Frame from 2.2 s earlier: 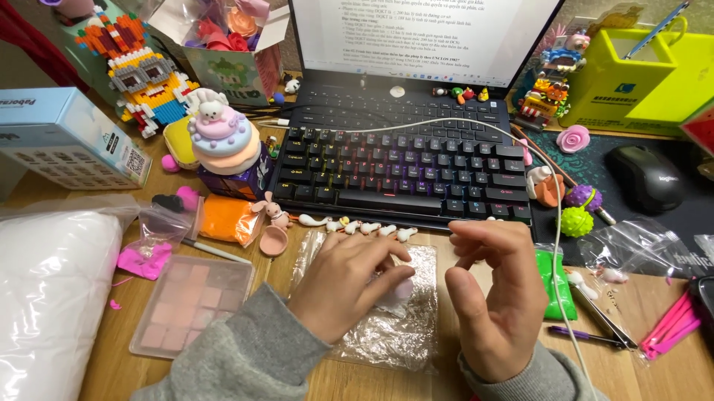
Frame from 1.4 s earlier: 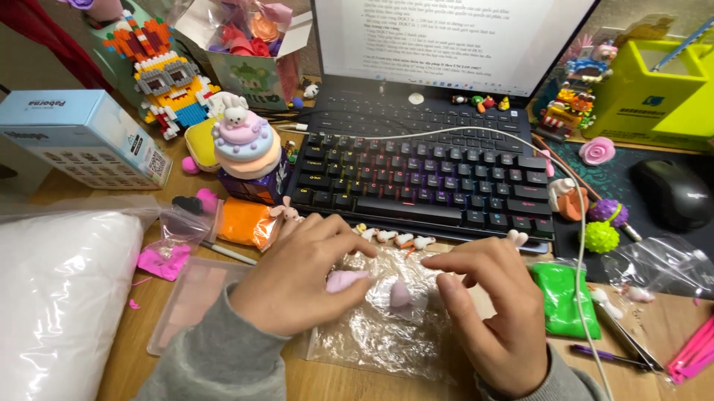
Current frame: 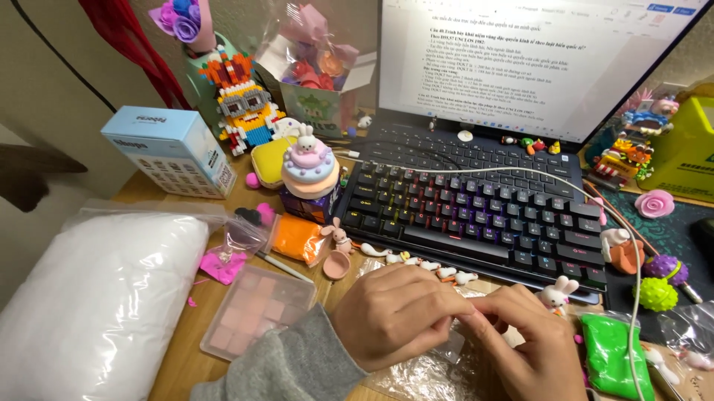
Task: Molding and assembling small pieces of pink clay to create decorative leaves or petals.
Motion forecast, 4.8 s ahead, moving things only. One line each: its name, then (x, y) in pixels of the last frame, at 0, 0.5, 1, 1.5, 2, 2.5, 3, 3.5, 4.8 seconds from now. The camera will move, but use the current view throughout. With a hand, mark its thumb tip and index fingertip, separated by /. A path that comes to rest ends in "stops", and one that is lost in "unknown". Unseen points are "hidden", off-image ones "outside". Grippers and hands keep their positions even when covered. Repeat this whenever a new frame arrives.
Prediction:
small pale pink clay piece: (488, 308) (505, 305) (495, 305) (473, 305) (470, 310) (461, 308) (470, 302) hidden (481, 321)
left hand: (449, 307)/(469, 307) (410, 271)/(433, 256) (408, 292)/(420, 286) (463, 303)/(472, 292) (465, 312)/(469, 302) (461, 302)/(477, 288) (458, 302)/(479, 284) (463, 309)/(472, 296) (471, 322)/(474, 295)
right hand: (465, 316)/(458, 316) (499, 301)/(492, 304) (480, 309)/(477, 295) (479, 308)/(472, 280) (477, 309)/(459, 303) (463, 316)/(447, 291) (472, 308)/(458, 279) (470, 315)/(456, 294) (466, 329)/(480, 320)

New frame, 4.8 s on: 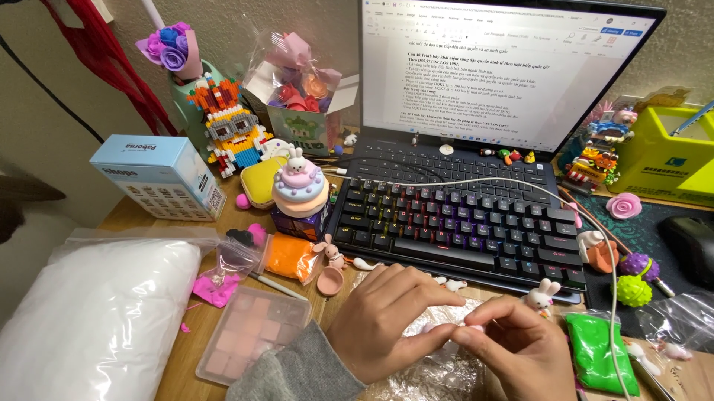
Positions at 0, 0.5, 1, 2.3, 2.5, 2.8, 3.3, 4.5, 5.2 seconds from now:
small pale pink clay piece: (471, 326) (463, 312) (454, 312) (459, 311) (460, 310) (461, 323) (461, 344) (448, 313) (453, 326)
left hand: (461, 327)/(462, 301) (461, 325)/(464, 298) (457, 319)/(457, 301) (452, 314)/(465, 295) (457, 325)/(463, 294) (456, 326)/(459, 279) (455, 346)/(465, 288) (443, 298)/(443, 310) (449, 307)/(453, 325)
right hand: (457, 336)/(470, 326) (475, 317)/(459, 302) (471, 315)/(460, 286) (464, 323)/(453, 307) (465, 321)/(456, 312) (467, 325)/(455, 322) (461, 355)/(447, 344) (457, 338)/(455, 332) (453, 333)/(457, 318)

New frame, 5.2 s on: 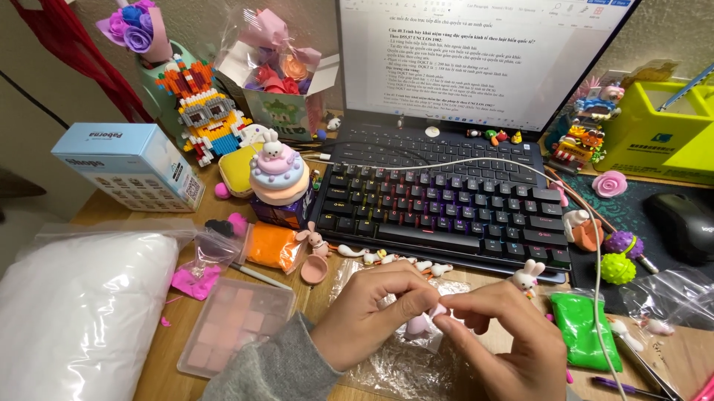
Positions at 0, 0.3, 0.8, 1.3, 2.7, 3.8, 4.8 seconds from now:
small pale pink clay piece: (437, 311) (445, 303) (423, 276) (429, 279) (443, 296) (438, 290) (441, 297)
left hand: (433, 292)/(438, 310) (440, 306)/(451, 299) (424, 280)/(430, 283) (426, 280)/(432, 294) (447, 307)/(463, 298) (436, 297)/(425, 308) (440, 312)/(448, 289)
right hand: (438, 318)/(442, 303) (444, 308)/(448, 299) (467, 290)/(467, 245) (441, 315)/(438, 267) (448, 298)/(440, 282) (444, 303)/(438, 289) (451, 304)/(441, 322)

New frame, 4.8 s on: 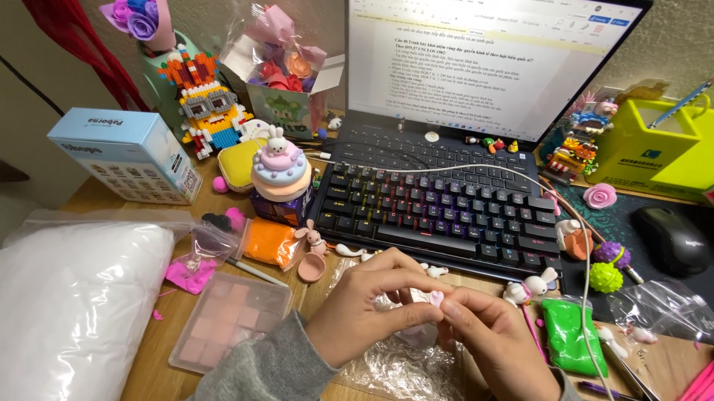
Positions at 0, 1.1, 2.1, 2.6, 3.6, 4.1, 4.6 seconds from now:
small pale pink clay piece: (436, 299) (438, 310) (451, 313) (455, 307) hidden hidden hidden
left hand: (437, 312)/(445, 290) (434, 315)/(437, 290) (440, 307)/(458, 284) (434, 321)/(446, 272) (388, 260)/(419, 235) (374, 276)/(422, 236) (332, 275)/(403, 207)

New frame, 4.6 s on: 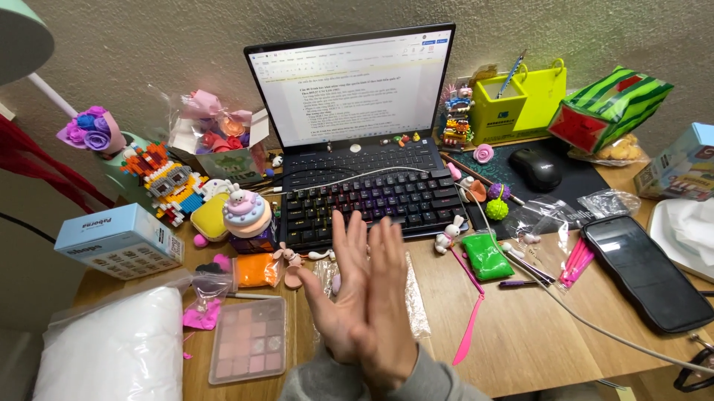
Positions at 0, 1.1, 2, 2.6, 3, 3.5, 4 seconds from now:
left hand: (307, 268)/(341, 212) (314, 356)/(322, 255) (295, 288)/(338, 234) (293, 350)/(324, 260) (318, 285)/(354, 221) (316, 255)/(373, 227) (338, 256)/(399, 243)
right hand: (363, 321)/(381, 224) (331, 321)/(336, 234) (337, 350)/(349, 243) (335, 314)/(345, 239) (329, 296)/(334, 224) (334, 309)/(347, 233) (343, 315)/(354, 243)

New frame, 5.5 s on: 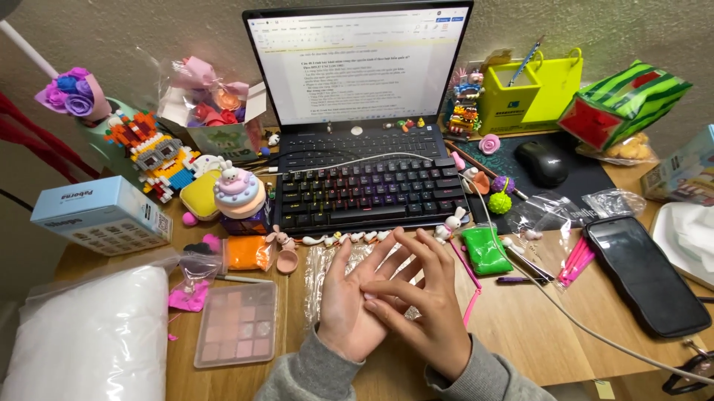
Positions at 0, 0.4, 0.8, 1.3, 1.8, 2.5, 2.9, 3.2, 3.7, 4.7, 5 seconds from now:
small pale pink clay piece: (369, 296) (385, 290) (404, 266) (387, 231) (399, 228) (396, 237) stops
left hand: (347, 237)/(400, 233) (363, 246)/(407, 237) (398, 261)/(415, 249) (390, 234)/(401, 217) (396, 248)/(395, 224) (390, 244)/(391, 228) (388, 240)/(388, 228) (389, 242)/(392, 234) (389, 241)/(393, 231) (394, 247)/(395, 230) (387, 245)/(388, 225)
right hand: (369, 300)/(366, 288) (382, 292)/(389, 286) (402, 269)/(402, 263) (387, 237)/(382, 236) (404, 232)/(397, 231) (404, 235)/(393, 241) (400, 237)/(391, 235) (398, 239)/(391, 239) (399, 240)/(392, 240) stops

